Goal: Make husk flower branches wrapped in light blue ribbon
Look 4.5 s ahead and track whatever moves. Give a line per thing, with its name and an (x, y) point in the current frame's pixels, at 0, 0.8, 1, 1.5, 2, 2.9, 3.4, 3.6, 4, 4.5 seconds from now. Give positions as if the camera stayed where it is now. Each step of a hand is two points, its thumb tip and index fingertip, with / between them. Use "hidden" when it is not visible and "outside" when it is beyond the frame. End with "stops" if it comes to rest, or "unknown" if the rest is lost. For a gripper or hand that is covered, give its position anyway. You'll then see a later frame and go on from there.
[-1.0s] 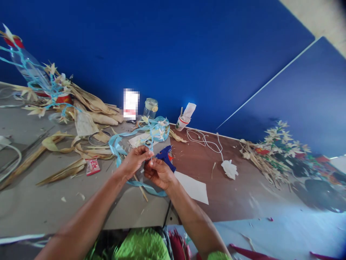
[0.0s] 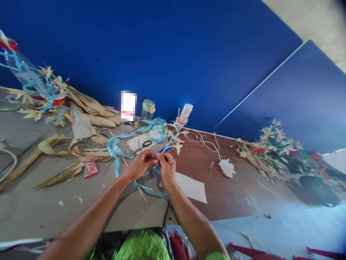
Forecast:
small husk flower branch with blue stem: (172, 139) (169, 139) (159, 133) (160, 132) (174, 142) (152, 138) (146, 137) (147, 137) (150, 136) (146, 133)
left hand: (159, 162)/(156, 159) (159, 160)/(155, 166) (159, 161)/(153, 165) (160, 162)/(153, 164) (155, 161)/(151, 164) (150, 153)/(154, 156) (152, 154)/(149, 156) (153, 154)/(149, 156) (154, 153)/(147, 156) (150, 150)/(145, 153)
right hand: (158, 154)/(160, 160) (156, 157)/(158, 161) (156, 156)/(155, 158) (156, 155)/(153, 156) (155, 156)/(154, 160) (153, 160)/(151, 165) (149, 163)/(150, 167) (147, 164)/(152, 168) (145, 166)/(152, 172) (146, 169)/(152, 174)

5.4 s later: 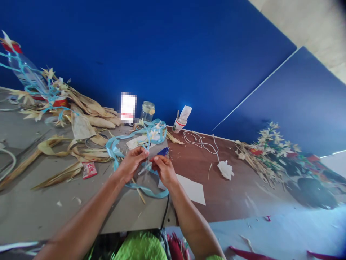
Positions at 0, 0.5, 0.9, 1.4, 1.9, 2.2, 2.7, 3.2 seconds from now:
small husk flower branch with blue stem: (150, 136) (149, 136) (149, 137) (146, 133) (153, 138) (156, 140) (168, 138) hidden
right hand: (155, 157)/(152, 162) (146, 166)/(147, 168) (146, 169)/(149, 169) (158, 163)/(160, 171) (157, 158)/(157, 161) (149, 163)/(150, 163) (154, 157)/(157, 160) unknown

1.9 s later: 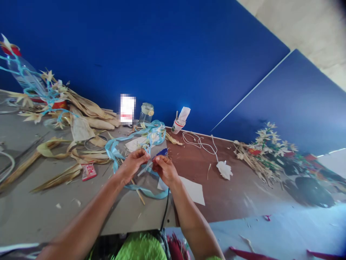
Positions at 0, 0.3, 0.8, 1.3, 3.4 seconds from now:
small husk flower branch with blue stem: (152, 139) (155, 141) (167, 139) hidden (150, 107)
right hand: (156, 158)/(156, 162) (148, 163)/(149, 164) (153, 158)/(156, 161) unknown

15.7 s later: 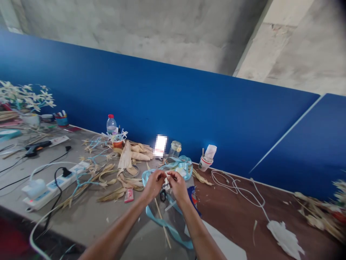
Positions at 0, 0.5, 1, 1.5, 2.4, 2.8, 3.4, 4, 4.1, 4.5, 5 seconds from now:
black-handled scissors: (164, 191) (164, 191) (164, 191) (164, 191) (164, 191) (165, 188) (179, 163) (177, 160) (176, 160) (172, 161) (181, 160)
short thin wire piece: (167, 174) (167, 177) (168, 179) (168, 179) (151, 166) (148, 167) (151, 167) (160, 174) (161, 174) (161, 172) (155, 169)
left hand: (164, 179)/(166, 179) (167, 178)/(166, 181) (170, 180)/(168, 182) (171, 179)/(168, 182) (151, 167)/(152, 167) (148, 169)/(148, 168) (150, 168)/(151, 168) (160, 179)/(162, 177) (161, 177)/(162, 176) (161, 173)/(163, 173) (156, 169)/(158, 170)
right hand: (168, 175)/(167, 175) (169, 177)/(169, 182) (169, 178)/(170, 186) (170, 177)/(171, 185) (173, 179)/(171, 180) (174, 183)/(170, 180) (185, 167)/(183, 166) (180, 163)/(181, 162) (179, 162)/(180, 162) (175, 165)/(176, 165) (183, 164)/(185, 164)

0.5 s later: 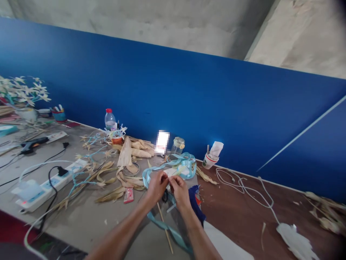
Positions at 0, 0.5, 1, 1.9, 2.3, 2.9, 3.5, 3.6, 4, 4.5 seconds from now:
black-handled scissors: (165, 194) (165, 194) (165, 194) (165, 194) (166, 187) (181, 161) (179, 158) (178, 159) (174, 160) (184, 159)
short thin wire piece: (168, 177) (169, 179) (170, 179) (152, 165) (148, 165) (151, 165) (161, 173) (162, 173) (162, 171) (155, 168)
left hand: (168, 178)/(167, 182) (171, 180)/(169, 182) (173, 181)/(169, 183) (151, 166)/(153, 166) (148, 168)/(148, 166) (150, 167)/(151, 167) (161, 178)/(163, 176) (162, 177)/(164, 175) (162, 172)/(164, 173) (157, 168)/(159, 169)
right hand: (171, 177)/(170, 183) (171, 179)/(172, 187) (172, 177)/(173, 186) (175, 178)/(173, 179) (176, 182)/(172, 179) (188, 166)/(186, 164) (183, 162)/(184, 161) (182, 162)/(183, 160) (177, 165)/(178, 164) (187, 163)/(188, 163)

